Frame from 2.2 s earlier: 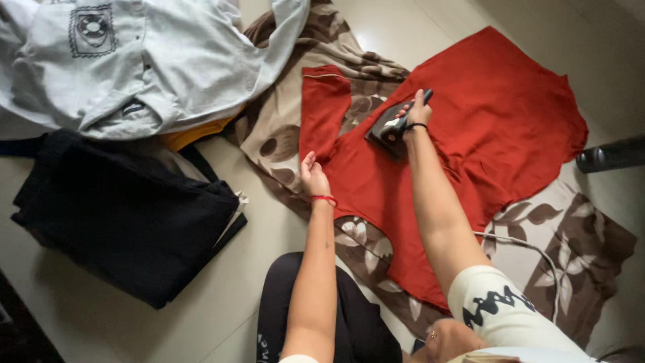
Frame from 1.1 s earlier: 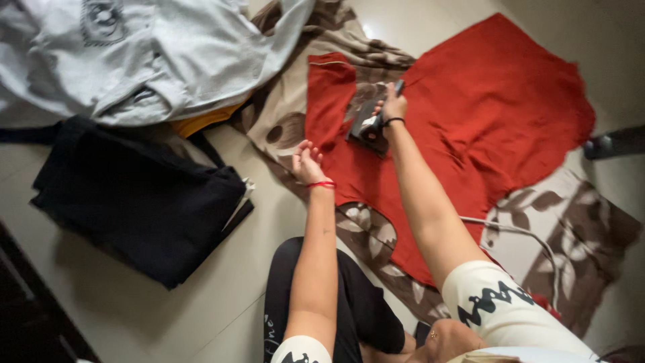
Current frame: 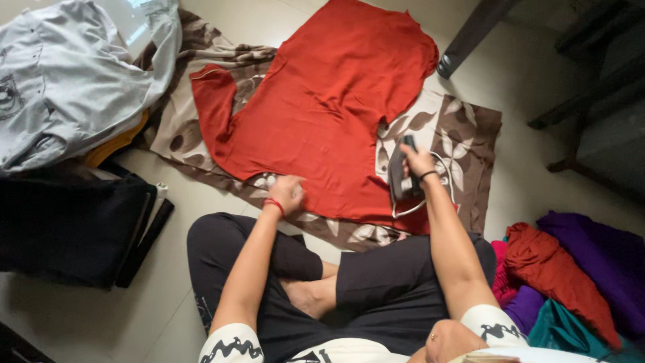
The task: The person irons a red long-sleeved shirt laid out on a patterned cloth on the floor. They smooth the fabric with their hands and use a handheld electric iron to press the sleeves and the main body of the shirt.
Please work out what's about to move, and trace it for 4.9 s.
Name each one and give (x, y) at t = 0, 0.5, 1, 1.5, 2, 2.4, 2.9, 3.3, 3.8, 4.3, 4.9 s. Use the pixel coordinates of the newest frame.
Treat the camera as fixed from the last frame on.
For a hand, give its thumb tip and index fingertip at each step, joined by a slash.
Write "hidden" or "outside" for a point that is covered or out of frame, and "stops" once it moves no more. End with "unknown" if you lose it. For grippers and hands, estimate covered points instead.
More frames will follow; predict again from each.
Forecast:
dark electric iron: (402, 173) (421, 122) (420, 133) stops
red long-sleeved shirt: (333, 113) (333, 113) (331, 113) (338, 110) (342, 110) (344, 116) (348, 109) (349, 112) (353, 110) (346, 114) (346, 119)
left hand: (304, 191)/(304, 180) (301, 186)/(302, 179) (243, 165)/(229, 169) (249, 166)/(234, 166) (235, 147)/(227, 142) (235, 140)/(231, 141) (256, 156)/(252, 151) (245, 149)/(240, 151) (243, 154)/(242, 157) (216, 131)/(214, 129) (197, 152)/(179, 146)
right hand: (403, 147)/(405, 154) (412, 130)/(420, 125) (383, 163)/(393, 161) (384, 172)/(380, 164) (357, 220)/(364, 207) (370, 215)/(367, 209) (404, 191)/(403, 189) (295, 154)/(289, 147) (308, 146)/(307, 143) (298, 203)/(291, 195) (297, 206)/(293, 196)

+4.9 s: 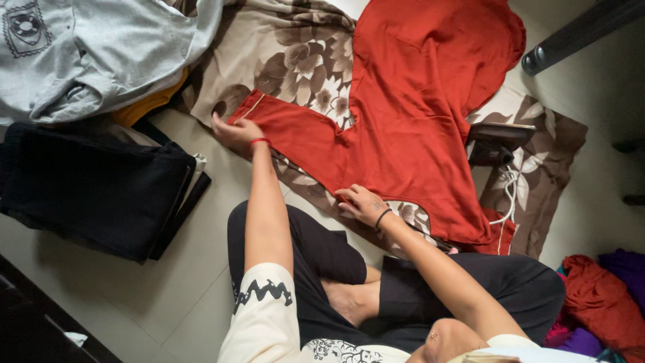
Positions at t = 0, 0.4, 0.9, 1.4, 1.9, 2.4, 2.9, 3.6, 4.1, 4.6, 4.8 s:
dark electric iron: (498, 141) (498, 141) (498, 141) (498, 141) (498, 141) (498, 141) (498, 141) (498, 141) (498, 141) (498, 141) (518, 135)
red long-sleeved shirt: (413, 113) (412, 114) (422, 110) (420, 115) (413, 115) (414, 114) (412, 117) (419, 117) (428, 113) (418, 90) (418, 90)
left hand: (234, 124)/(215, 114) (337, 141)/(337, 137) (332, 173)/(328, 171) (337, 174)/(333, 172) (338, 174)/(333, 172) (344, 178)/(336, 176) (336, 162)/(330, 164) (325, 183)/(318, 162) (360, 223)/(367, 195) (301, 146)/(295, 133) (273, 118)/(274, 115)
right hand: (342, 205)/(338, 192) (461, 164)/(459, 163) (409, 188)/(410, 185) (374, 181)/(367, 170) (349, 172)/(342, 153) (351, 173)/(345, 154) (351, 173)/(346, 153) (354, 142)/(353, 136) (367, 131)/(372, 126) (484, 143)/(508, 155) (505, 135)/(512, 142)

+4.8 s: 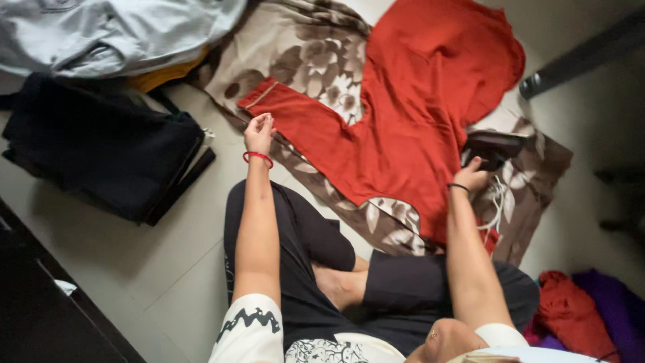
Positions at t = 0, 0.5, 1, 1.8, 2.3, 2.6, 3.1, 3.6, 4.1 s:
dark electric iron: (491, 149) (398, 140) (337, 156) (316, 135) (306, 128) (307, 133) (304, 133) (282, 111) (283, 113)
left hand: (269, 115)/(269, 113) (249, 110)/(250, 108) (239, 107)/(242, 106) (249, 110)/(250, 112) (247, 112)/(249, 115) (249, 96)/(241, 92) (265, 96)/(257, 93) (255, 89)/(251, 87) (258, 112)/(250, 107)
right hand: (481, 150)/(486, 157) (408, 122)/(410, 130) (342, 141)/(346, 144) (318, 122)/(326, 124) (306, 114)/(315, 115) (308, 122)/(313, 120) (309, 125)/(317, 126) (281, 103)/(289, 103) (283, 102)/(294, 91)

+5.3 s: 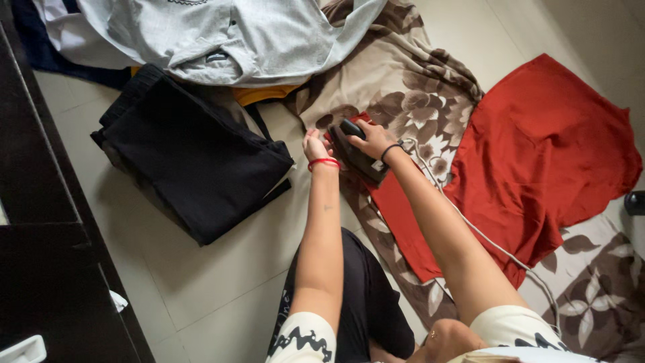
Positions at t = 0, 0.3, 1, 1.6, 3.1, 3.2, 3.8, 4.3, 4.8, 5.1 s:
dark electric iron: (356, 151) (352, 151) (347, 154) (360, 159) (359, 150) (361, 145) (369, 153) (373, 145) (367, 173) (378, 171)
left hand: (315, 131)/(313, 127) (311, 126)/(306, 120) (289, 125)/(287, 119) (294, 122)/(292, 117) (296, 120)/(298, 115) (296, 120)/(297, 114) (341, 119)/(337, 112) (338, 158)/(334, 135) (334, 153)/(327, 132) (330, 153)/(328, 133)
right hand: (349, 139)/(355, 126) (341, 140)/(345, 126) (336, 142)/(343, 131) (355, 149)/(362, 136) (353, 131)/(364, 126) (357, 126)/(370, 121) (368, 135)/(381, 130) (371, 122)/(384, 120) (364, 161)/(371, 152) (377, 156)/(386, 151)

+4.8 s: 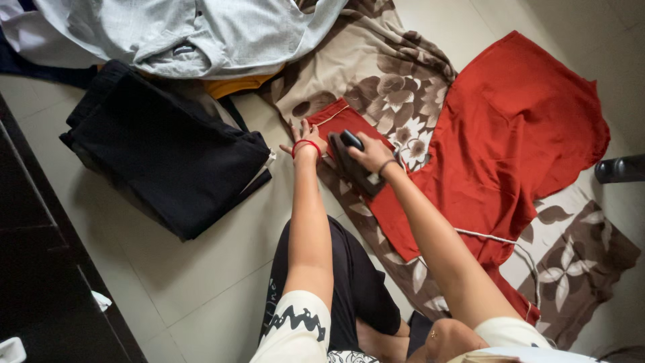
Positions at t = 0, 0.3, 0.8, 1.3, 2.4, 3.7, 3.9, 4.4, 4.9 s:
dark electric iron: (354, 162) (364, 160) (343, 141) (352, 136) (365, 175) (414, 221) (413, 210) (436, 147) (401, 188)
red long-sleeved shirt: (486, 156) (486, 156) (486, 156) (486, 156) (486, 156) (476, 180) (481, 169) (483, 167) (482, 177)
left hand: (321, 143)/(313, 123) (317, 144)/(314, 124) (321, 151)/(314, 125) (317, 144)/(313, 125) (320, 146)/(310, 123) (364, 186)/(363, 175) (363, 187)/(361, 177) (363, 191)/(361, 177) (374, 158)/(375, 147)
right hand: (350, 151)/(356, 142) (363, 144)/(371, 140) (339, 130)/(345, 118) (350, 118)/(362, 114) (364, 159)/(374, 154) (431, 200)/(429, 206) (431, 190)/(428, 199) (457, 120)/(455, 129) (416, 161)/(415, 170)

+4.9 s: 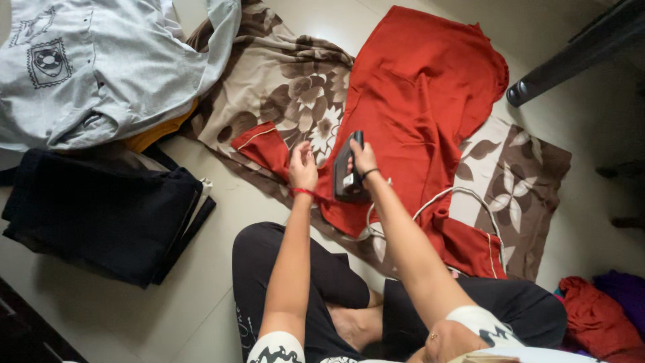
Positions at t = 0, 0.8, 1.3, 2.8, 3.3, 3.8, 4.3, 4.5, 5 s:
dark electric iron: (350, 169) (357, 104) (353, 133) (415, 175) (501, 206) (531, 167) (535, 190) stops
red long-sleeved shirt: (405, 133) (405, 133) (405, 133) (405, 133) (411, 145) (416, 136) (412, 148) (413, 156) (432, 173)
left hand: (310, 152)/(308, 143) (324, 158)/(323, 149) (315, 154)/(315, 147) (332, 170)/(324, 165) (325, 162)/(322, 160) (333, 160)/(327, 160) (318, 152)/(309, 150) (320, 152)/(310, 151) (305, 184)/(300, 174)
right hand: (352, 141)/(356, 148) (367, 75)/(369, 84) (360, 107)/(364, 115) (418, 150)/(419, 157) (491, 185)/(494, 183) (499, 178)/(511, 177) (444, 201)/(467, 200) (447, 206)/(464, 197) (461, 252)/(454, 241)

